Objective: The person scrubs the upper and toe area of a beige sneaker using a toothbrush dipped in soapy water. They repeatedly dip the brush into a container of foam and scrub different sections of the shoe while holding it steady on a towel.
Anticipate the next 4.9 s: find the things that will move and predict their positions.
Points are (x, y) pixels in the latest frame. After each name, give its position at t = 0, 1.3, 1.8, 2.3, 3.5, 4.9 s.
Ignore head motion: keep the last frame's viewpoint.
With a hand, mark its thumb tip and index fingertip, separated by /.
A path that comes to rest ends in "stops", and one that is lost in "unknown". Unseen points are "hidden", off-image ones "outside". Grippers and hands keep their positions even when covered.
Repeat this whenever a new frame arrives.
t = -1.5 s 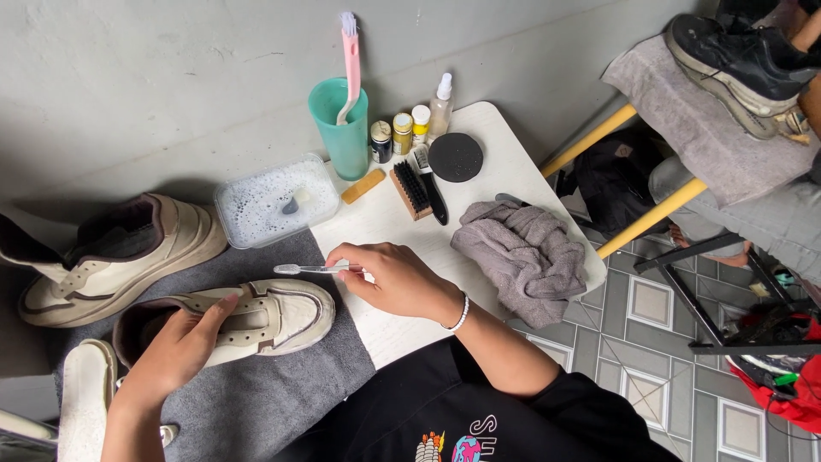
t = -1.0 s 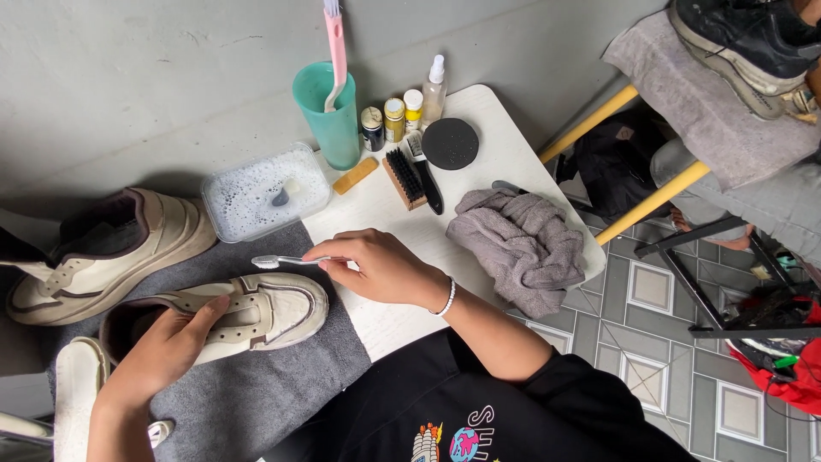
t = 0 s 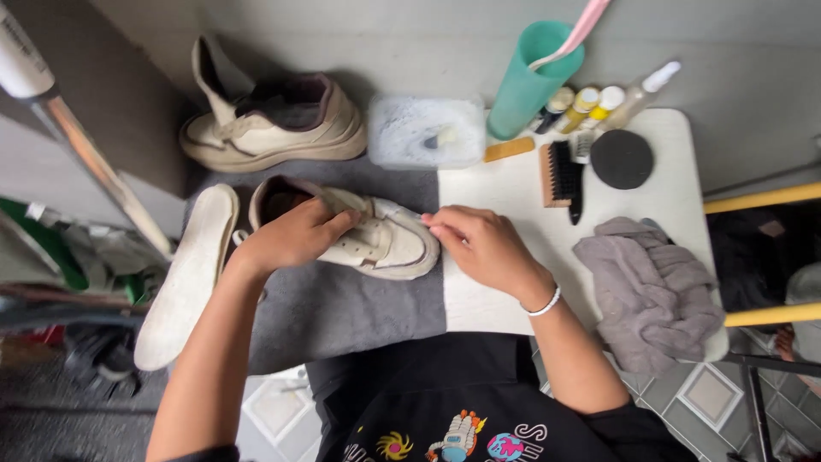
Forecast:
beige sneaker with brown trim: (349, 231) (329, 237) (340, 236) stops
clear toothbrush: (418, 217) (407, 223) (404, 217) (414, 225) (432, 241) (448, 256)
left hand: (347, 213)/(342, 240) (327, 216)/(303, 262) (342, 217)/(353, 238) (333, 220)/(345, 243) (327, 229)/(321, 256) (330, 236)/(319, 261)
right hand: (436, 227)/(429, 236) (428, 238)/(418, 238) (427, 228)/(420, 237) (437, 235)/(431, 246) (454, 254)/(449, 264) (475, 273)/(471, 287)

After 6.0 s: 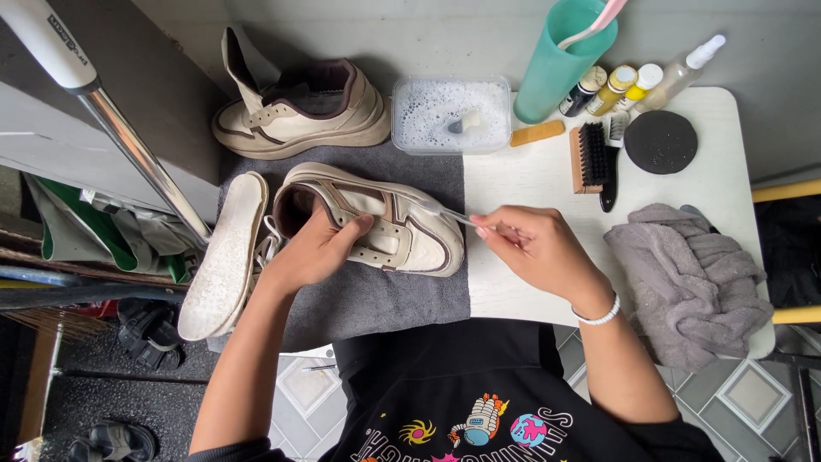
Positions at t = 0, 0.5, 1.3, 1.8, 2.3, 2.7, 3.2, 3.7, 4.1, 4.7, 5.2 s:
beige sneaker with brown trim: (372, 221) (371, 218) (368, 218) (368, 221) (368, 220) (369, 219) (369, 218) (372, 216) (372, 213) (380, 205) (381, 202)
clear toothbrush: (464, 218) (445, 210) (435, 218) (436, 193) (432, 204) (436, 204) (441, 224) (451, 212) (453, 227) (482, 248) (487, 257)
left hand: (367, 208)/(352, 236) (363, 206)/(353, 230) (359, 202)/(356, 222) (360, 207)/(361, 223) (361, 207)/(364, 220) (363, 209)/(368, 222) (364, 209)/(372, 219) (367, 207)/(378, 216) (373, 200)/(377, 226) (391, 183)/(403, 203) (387, 186)/(398, 207)
right hand: (485, 234)/(476, 236) (461, 220)/(464, 228) (453, 226)/(452, 231) (459, 204)/(457, 206) (448, 221)/(448, 228) (454, 212)/(448, 209) (458, 235)/(464, 240) (476, 224)/(475, 229) (476, 241)/(464, 241) (503, 266)/(496, 275) (507, 273)/(502, 282)

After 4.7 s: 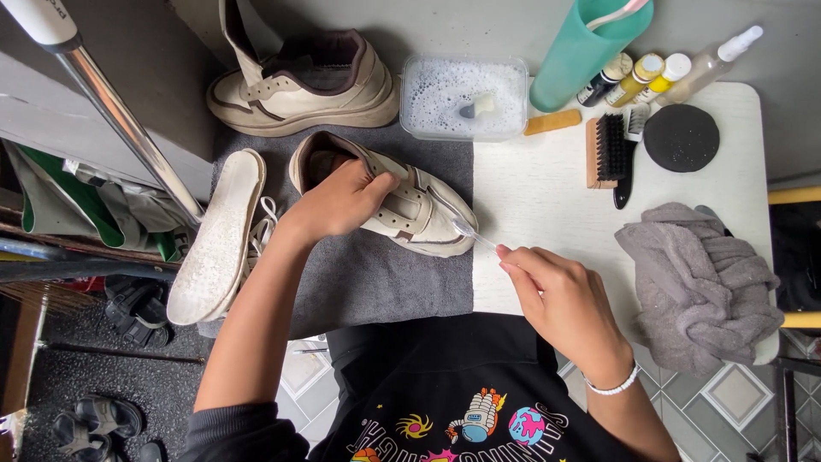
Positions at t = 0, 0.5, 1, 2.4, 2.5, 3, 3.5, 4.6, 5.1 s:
clear toothbrush: (490, 244) (495, 253) (463, 269) (482, 255) (494, 240) (453, 261) (434, 254) (426, 259) (445, 263)
left hand: (399, 172)/(409, 192) (393, 174)/(404, 197) (396, 171)/(403, 197) (395, 172)/(402, 194) (395, 172)/(401, 193) (388, 174)/(391, 199) (384, 176)/(382, 205) stops
right hand: (512, 263)/(503, 272) (515, 271)/(509, 280) (478, 285)/(471, 292) (492, 266)/(489, 278) (503, 253)/(497, 267) (468, 275)/(463, 285) (456, 264)/(448, 273) (450, 276)/(438, 274) (472, 276)/(462, 280)

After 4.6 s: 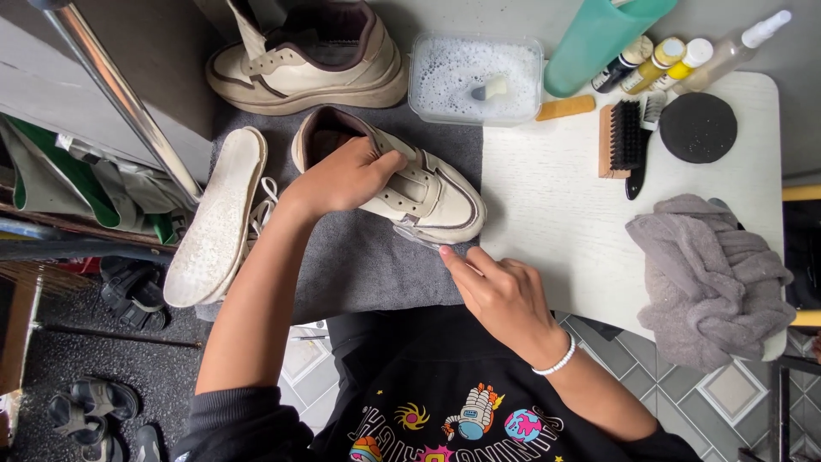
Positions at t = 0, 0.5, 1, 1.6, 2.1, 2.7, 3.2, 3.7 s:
beige sneaker with brown trim: (390, 176) (390, 176) (390, 175) (391, 174) (392, 173) (421, 170) (398, 177) (402, 178)
clear toothbrush: (432, 245) (453, 249) (472, 253) (468, 256) (478, 259) (551, 215) (531, 133) (538, 160)
left hand: (395, 157)/(390, 188) (397, 157)/(393, 187) (397, 157)/(392, 188) (407, 151)/(405, 184) (405, 149)/(403, 180) (374, 117)/(411, 165) (314, 182)/(373, 162) (317, 183)/(371, 162)
right hand: (457, 263)/(445, 260) (481, 263)/(470, 266) (496, 262)/(483, 265) (491, 265)/(484, 272) (500, 263)/(493, 274) (564, 237)/(558, 228) (543, 161)/(540, 140) (610, 245)/(635, 207)

